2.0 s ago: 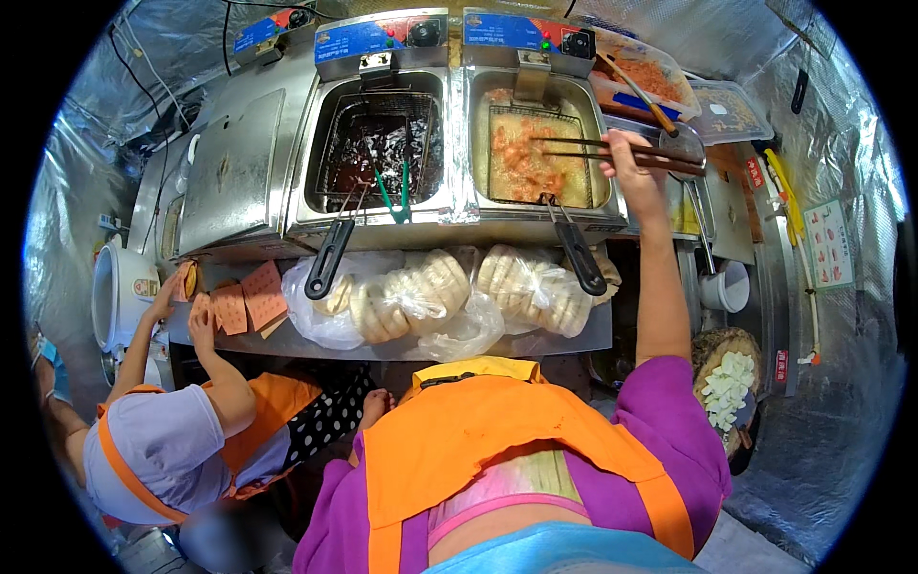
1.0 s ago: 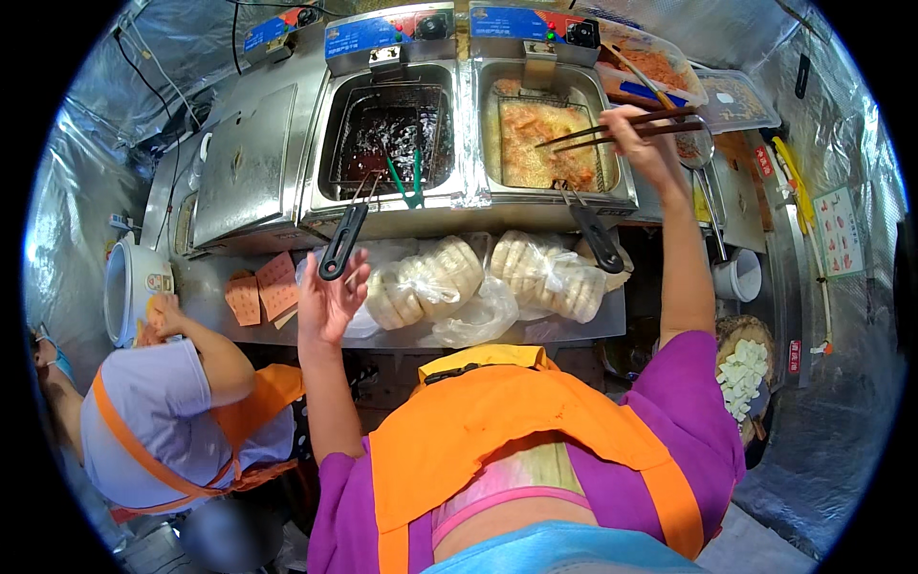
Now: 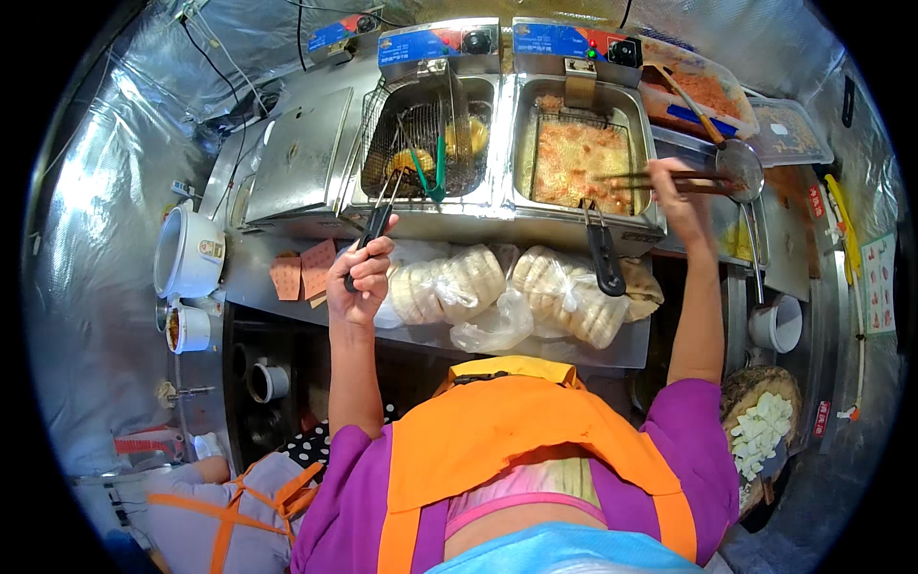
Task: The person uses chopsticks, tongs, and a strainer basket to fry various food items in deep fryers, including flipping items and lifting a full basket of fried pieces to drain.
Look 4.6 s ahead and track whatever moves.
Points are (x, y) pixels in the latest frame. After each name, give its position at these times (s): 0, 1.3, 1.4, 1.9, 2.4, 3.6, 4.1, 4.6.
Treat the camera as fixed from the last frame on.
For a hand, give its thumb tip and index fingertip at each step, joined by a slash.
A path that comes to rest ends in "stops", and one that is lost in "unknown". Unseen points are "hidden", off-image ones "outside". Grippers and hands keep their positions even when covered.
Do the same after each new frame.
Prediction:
long dark wooden chopsticks: (666, 181) (652, 220) (637, 225) stops
wire fryer basket with black handle: (416, 139) (388, 141) (389, 136) (396, 126) (391, 123) (750, 220) (715, 187) (699, 169)
green-handled metal tongs: (426, 161) (379, 176) (356, 182) (354, 181) (399, 184) (764, 250) (744, 219) (731, 225)
left hand: (361, 253)/(396, 220) (347, 260)/(383, 223) (355, 262)/(389, 225) (378, 286)/(406, 237) (394, 288)/(406, 252) (745, 305)/(748, 302) (737, 259)/(741, 261) (659, 326)/(664, 326)
right hand: (654, 167)/(647, 170) (646, 207)/(655, 202) (657, 248)/(667, 237) (479, 228)/(519, 186) (473, 230)/(493, 179) (743, 271)/(736, 278) (730, 245)/(729, 254) (756, 260)/(764, 261)

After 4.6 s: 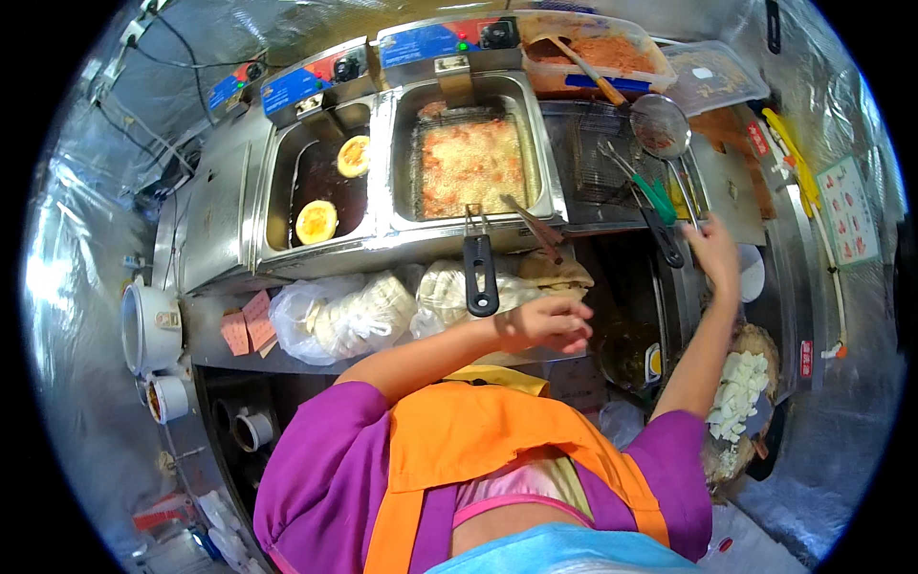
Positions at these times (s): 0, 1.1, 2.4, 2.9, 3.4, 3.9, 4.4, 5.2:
long dark wooden chopsticks: (532, 225) (565, 189) (516, 159) (517, 167) (542, 144) (546, 157) (537, 169) (514, 147)
wire fryer basket with black handle: (470, 165) (471, 150) (470, 143) (474, 130) (469, 65) (470, 80) (476, 104) (459, 63)
batch of fried meat pieces: (470, 168) (468, 152) (469, 148) (471, 134) (461, 67) (464, 84) (471, 109) (454, 69)
left hand: (580, 320)/(591, 317) (471, 246)/(487, 244) (476, 260)/(492, 257) (480, 273)/(492, 264) (475, 240)/(481, 221) (472, 244)/(478, 225) (467, 250)/(479, 236) (457, 251)/(474, 229)
right hand: (693, 226)/(703, 225) (592, 175)/(582, 166) (515, 150)/(517, 131) (519, 163)/(513, 144) (544, 137)/(530, 116) (539, 144)/(528, 125) (522, 139)/(519, 121) (518, 127)/(510, 106)

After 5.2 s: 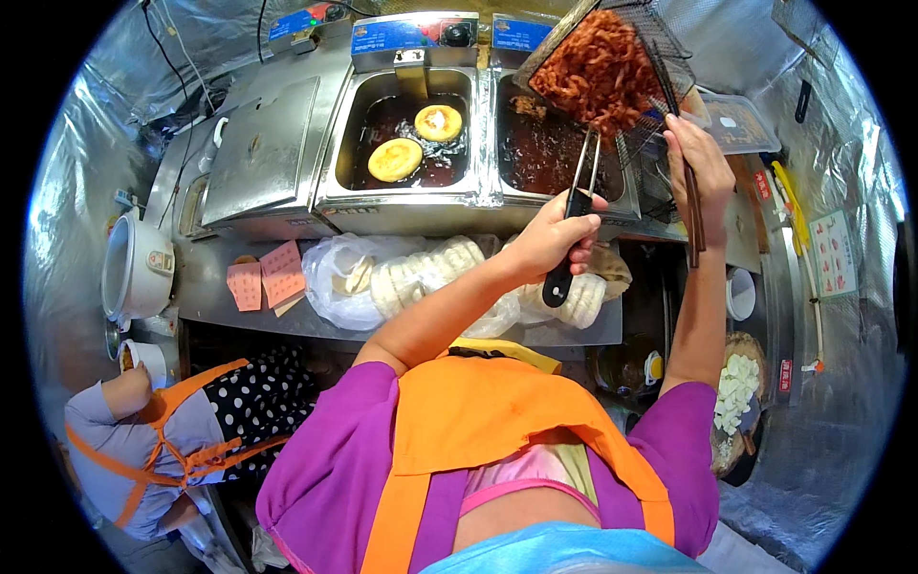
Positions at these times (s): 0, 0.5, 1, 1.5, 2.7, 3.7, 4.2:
long dark wooden chopsticks: (683, 151) (687, 146) (529, 129) (528, 117) (553, 138) (472, 122) (458, 106)
wire fryer basket with black handle: (602, 69) (606, 62) (583, 101) (590, 104) (408, 129) (404, 134) (395, 133)
batch of fried meat pieces: (597, 72) (598, 67) (575, 91) (578, 96) (408, 136) (403, 136) (394, 135)
left hand: (597, 220)/(602, 206) (599, 221)/(608, 208) (593, 233)/(597, 225) (588, 245)/(594, 235) (396, 202)/(419, 195) (405, 191)/(427, 201) (404, 182)/(426, 193)
right hand: (671, 137)/(674, 121) (672, 131)/(677, 115) (499, 138)/(494, 131) (513, 112)/(505, 106) (545, 135)/(540, 122) (447, 122)/(452, 119) (433, 109)/(439, 110)

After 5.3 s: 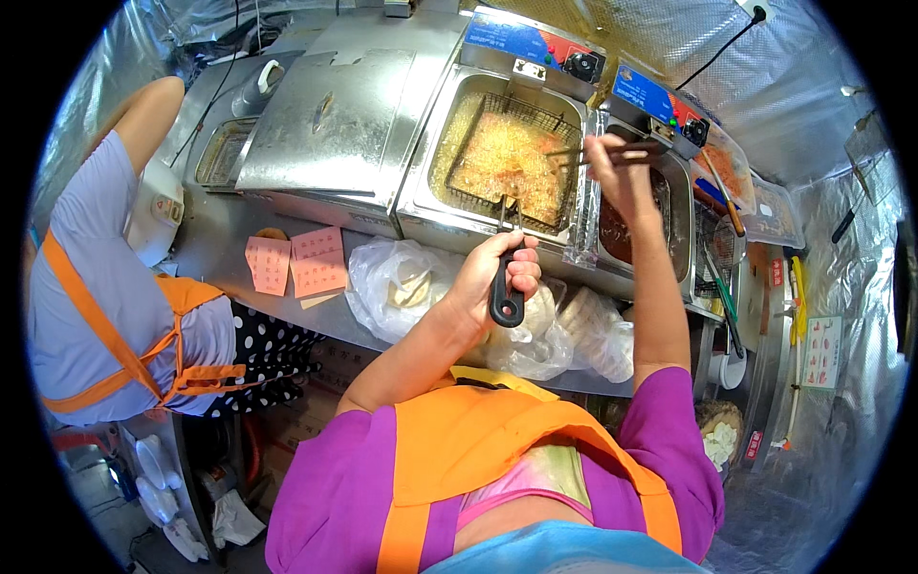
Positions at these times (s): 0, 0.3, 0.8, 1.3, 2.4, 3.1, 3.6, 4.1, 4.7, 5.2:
long dark wooden chopsticks: (608, 154) (576, 136) (575, 143) (572, 177) (581, 152) (579, 163) (566, 171) (592, 155) (597, 171) (616, 157)
right hand: (586, 144)/(586, 152) (554, 130)/(551, 132) (552, 139)/(553, 142) (562, 164)/(556, 166) (550, 143)/(549, 144) (557, 152)/(555, 154) (547, 160)/(548, 160) (569, 144)/(571, 150) (584, 152)/(576, 162) (578, 157)/(575, 164)

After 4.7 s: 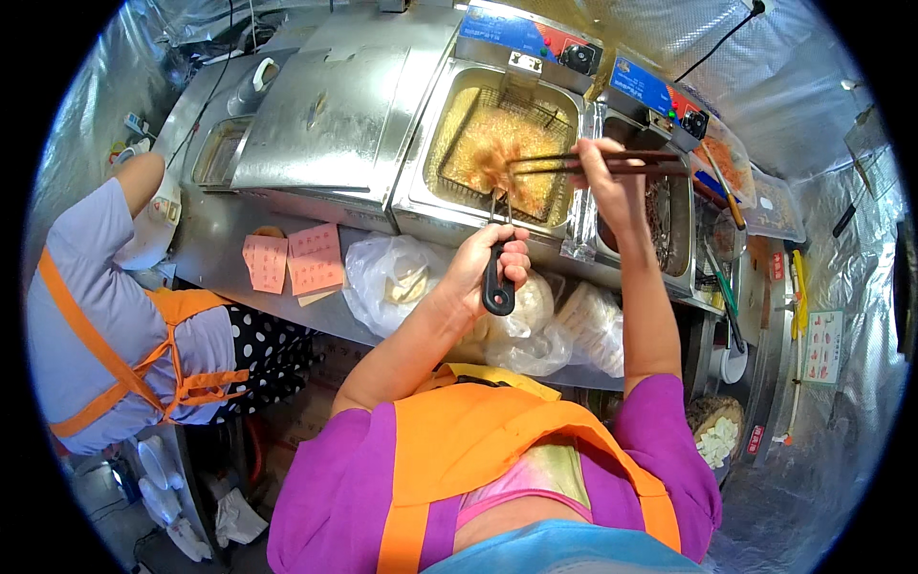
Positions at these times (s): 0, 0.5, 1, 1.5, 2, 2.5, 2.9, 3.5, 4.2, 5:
long dark wooden chopsticks: (597, 162) (616, 148) (549, 169) (567, 160) (603, 167) (592, 139) (557, 126) (628, 130) (580, 140) (578, 144)
right hand: (583, 143)/(575, 153) (577, 148)/(574, 156) (528, 156)/(531, 153) (538, 160)/(541, 159) (579, 152)/(576, 154) (570, 127)/(573, 131) (545, 114)/(545, 118) (626, 107)/(616, 114) (561, 127)/(561, 133) (561, 134)/(558, 138)

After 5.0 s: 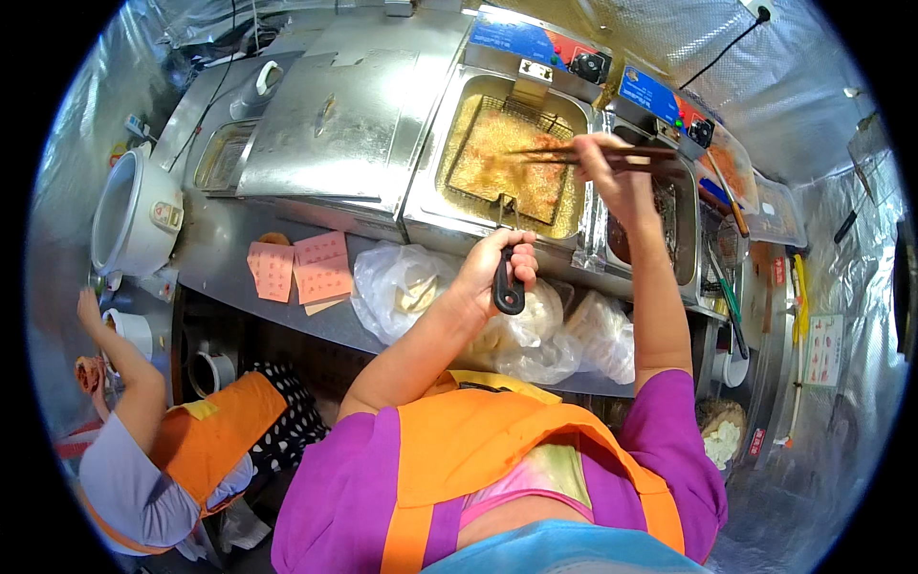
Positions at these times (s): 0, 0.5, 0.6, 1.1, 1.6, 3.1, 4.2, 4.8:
long dark wooden chopsticks: (595, 156) (570, 129) (569, 142) (619, 153) (572, 168) (611, 180) (665, 186) (671, 226)
wire fryer basket with black handle: (509, 159) (519, 160) (519, 160) (513, 158) (522, 154) (508, 149) (527, 164) (538, 157)
batch of fried meat pieces: (508, 162) (515, 163) (516, 161) (511, 159) (518, 157) (505, 153) (529, 168) (537, 162)
left hand: (522, 232)/(531, 237) (528, 232)/(537, 236) (529, 234)/(537, 237) (523, 238)/(533, 238) (522, 244)/(532, 244) (499, 253)/(511, 250) (528, 245)/(535, 245) (517, 262)/(529, 264)
right hand: (579, 146)/(575, 150) (551, 120)/(552, 118) (543, 130)/(545, 130) (593, 141)/(590, 147) (558, 160)/(556, 160) (592, 167)/(589, 168) (636, 170)/(632, 171) (661, 211)/(654, 205)

